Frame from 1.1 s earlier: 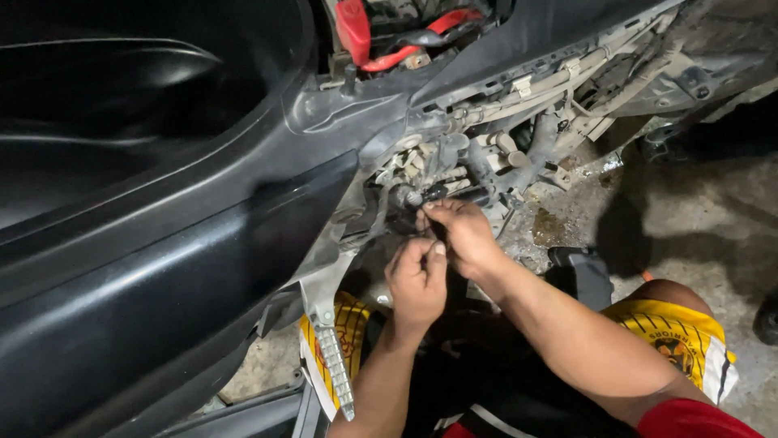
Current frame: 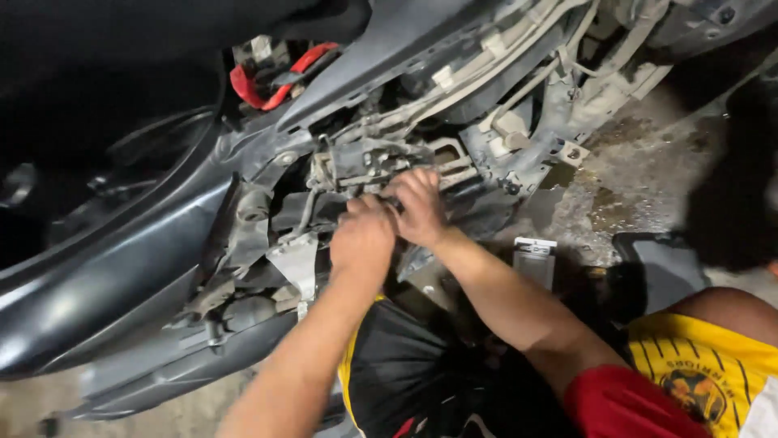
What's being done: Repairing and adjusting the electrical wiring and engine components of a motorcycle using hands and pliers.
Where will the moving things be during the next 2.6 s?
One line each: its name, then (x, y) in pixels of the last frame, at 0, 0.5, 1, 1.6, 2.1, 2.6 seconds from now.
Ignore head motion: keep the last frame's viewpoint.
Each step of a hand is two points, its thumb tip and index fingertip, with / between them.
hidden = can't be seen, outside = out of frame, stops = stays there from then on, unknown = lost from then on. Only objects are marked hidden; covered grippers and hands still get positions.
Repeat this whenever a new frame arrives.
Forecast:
black sleeved cable with connector: (390, 207) (397, 201) (371, 212) (390, 194) (396, 188) (388, 199)
left hand: (385, 209)/(368, 205) (392, 209)/(377, 219) (391, 250)/(385, 232) (390, 202)/(390, 195) (395, 200)/(408, 197) (392, 204)/(406, 213)
right hand: (382, 202)/(385, 196) (394, 198)/(399, 202) (386, 189)/(389, 193) (398, 161)/(397, 185) (401, 149)/(405, 173) (387, 174)/(385, 191)

